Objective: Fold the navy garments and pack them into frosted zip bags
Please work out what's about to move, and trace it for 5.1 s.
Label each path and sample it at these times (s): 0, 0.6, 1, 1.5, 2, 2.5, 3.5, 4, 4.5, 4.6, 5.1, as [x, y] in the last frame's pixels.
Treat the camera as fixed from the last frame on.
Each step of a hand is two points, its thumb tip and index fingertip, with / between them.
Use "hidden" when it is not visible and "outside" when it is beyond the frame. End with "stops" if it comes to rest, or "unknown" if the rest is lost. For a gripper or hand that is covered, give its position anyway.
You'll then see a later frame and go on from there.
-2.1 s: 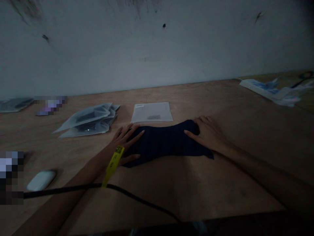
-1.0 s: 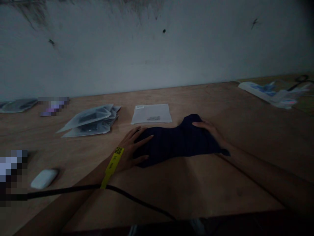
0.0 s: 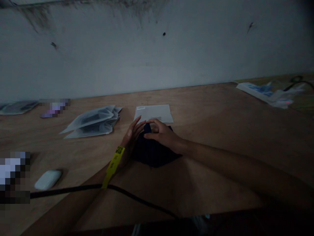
navy garment: [155, 149] [154, 147] [160, 145] [166, 138] [156, 145] [158, 149] [161, 141] [156, 153] [153, 171] [153, 170] [153, 164]
frosted zip bag: [154, 113] [154, 113] [154, 113] [154, 113] [154, 113] [154, 113] [154, 113] [153, 119] [154, 128] [155, 128] [157, 130]
left hand: [132, 131]/[140, 117] [142, 136]/[145, 126] [146, 145]/[156, 139] [152, 155]/[158, 140] [151, 151]/[160, 135] [147, 153]/[157, 137] [136, 135]/[136, 123] [142, 141]/[146, 133] [146, 145]/[148, 140] [144, 145]/[149, 142] [145, 146]/[153, 140]
right hand: [144, 136]/[145, 125] [165, 146]/[160, 137] [168, 143]/[176, 138] [177, 133]/[178, 122] [171, 157]/[162, 150] [163, 176]/[162, 156] [174, 144]/[166, 141] [169, 156]/[164, 155] [166, 172]/[163, 171] [166, 172]/[163, 171] [167, 169]/[165, 168]

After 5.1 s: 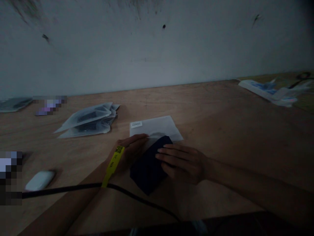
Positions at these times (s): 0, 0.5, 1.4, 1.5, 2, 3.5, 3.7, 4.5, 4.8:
navy garment: [150, 165] [149, 186] [156, 156] [158, 152] [163, 151] [158, 133] [159, 132] hidden hidden
frosted zip bag: [155, 129] [158, 133] [159, 129] [162, 128] [159, 132] [159, 134] [159, 134] [163, 137] [162, 136]
left hand: [143, 146]/[151, 140] [142, 145]/[150, 136] [146, 152]/[153, 140] [144, 145]/[149, 135] [147, 157]/[154, 149] unknown
right hand: [166, 170]/[163, 169] [165, 177]/[163, 178] [173, 147]/[166, 143] [173, 146]/[166, 143] [174, 142]/[164, 140] [165, 153]/[164, 140] [171, 145]/[165, 140] [164, 172]/[159, 168] [156, 174]/[151, 169]

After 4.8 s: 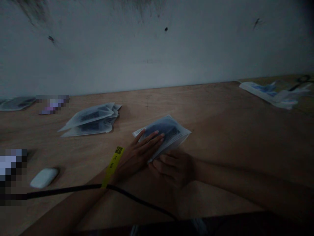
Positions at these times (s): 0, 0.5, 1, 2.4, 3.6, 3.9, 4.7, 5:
frosted zip bag: [163, 136] [164, 135] [163, 135] [179, 129] [206, 118] stops
frosted zip bag: [89, 115] [89, 115] [89, 115] [89, 115] [89, 115] [89, 115] [110, 116] [132, 122]
left hand: [152, 153]/[164, 142] [149, 153]/[162, 146] [144, 154]/[161, 146] [150, 158]/[156, 138] [149, 158]/[157, 142] [149, 154]/[156, 138] [126, 127]/[119, 113] [133, 135]/[137, 123]
right hand: [157, 173]/[152, 168] [153, 165]/[153, 165] [166, 156]/[167, 157] [192, 136]/[180, 126] [175, 158]/[165, 143] stops

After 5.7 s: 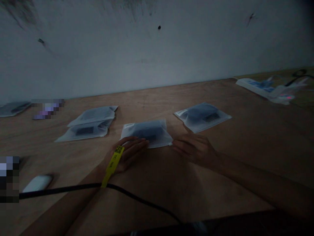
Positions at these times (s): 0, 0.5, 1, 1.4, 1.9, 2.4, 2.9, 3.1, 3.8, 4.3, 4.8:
frosted zip bag: [146, 134] [149, 138] [152, 139] [150, 139] [148, 139] [150, 138] [155, 137] [155, 139] [158, 140] [160, 141] [158, 137]
navy garment: hidden hidden hidden hidden hidden hidden hidden hidden [159, 138] [165, 145] [164, 165]
left hand: [139, 152]/[150, 146] [144, 160]/[152, 156] [145, 159]/[153, 154] [145, 158]/[153, 153] [154, 164]/[164, 162] [147, 161]/[150, 158] [134, 147]/[132, 151] [140, 154]/[139, 152] [144, 156]/[144, 158] [150, 167]/[157, 143] [149, 174]/[156, 143]
right hand: [176, 146]/[175, 146] [177, 151]/[177, 154] [176, 157]/[175, 155] [178, 156]/[173, 156] [177, 161]/[171, 161] [173, 162]/[176, 158] [176, 153]/[183, 153] [176, 153]/[181, 152] [169, 161]/[167, 155] [171, 162]/[169, 155] [182, 166]/[178, 165]

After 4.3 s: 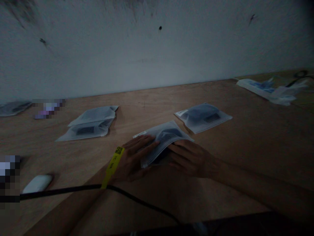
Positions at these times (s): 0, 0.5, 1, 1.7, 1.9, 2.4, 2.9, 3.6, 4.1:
frosted zip bag: [161, 141] [159, 137] [148, 121] stops
navy garment: [165, 145] [164, 165] [159, 164] [161, 164] [163, 165] [165, 161] [164, 161] [156, 141] [155, 140]
left hand: [151, 168]/[158, 143] [149, 174]/[157, 143] [134, 138]/[141, 130] [151, 177]/[157, 141] [151, 178]/[156, 138] [150, 161]/[153, 134] [148, 176]/[151, 177] [120, 142]/[130, 135] [123, 131]/[124, 129]
right hand: [171, 162]/[169, 155] [182, 166]/[178, 166] [175, 176]/[164, 177] [176, 168]/[168, 154] [176, 148]/[176, 150] [179, 167]/[170, 147] [179, 147]/[177, 141] [183, 131]/[189, 131] [183, 128]/[183, 127]

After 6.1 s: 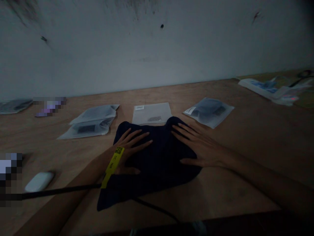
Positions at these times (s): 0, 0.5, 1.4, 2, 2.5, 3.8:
navy garment: [152, 160] [151, 161] [154, 158] [149, 151] [149, 155] [154, 141]
left hand: [142, 174]/[152, 142] [141, 179]/[153, 150] [139, 208]/[141, 176] [121, 187]/[120, 181] unknown
right hand: [181, 163]/[173, 133] [174, 153]/[167, 134] [190, 181]/[178, 162] [190, 153]/[184, 151] [192, 152]/[194, 155] [177, 151]/[166, 136]

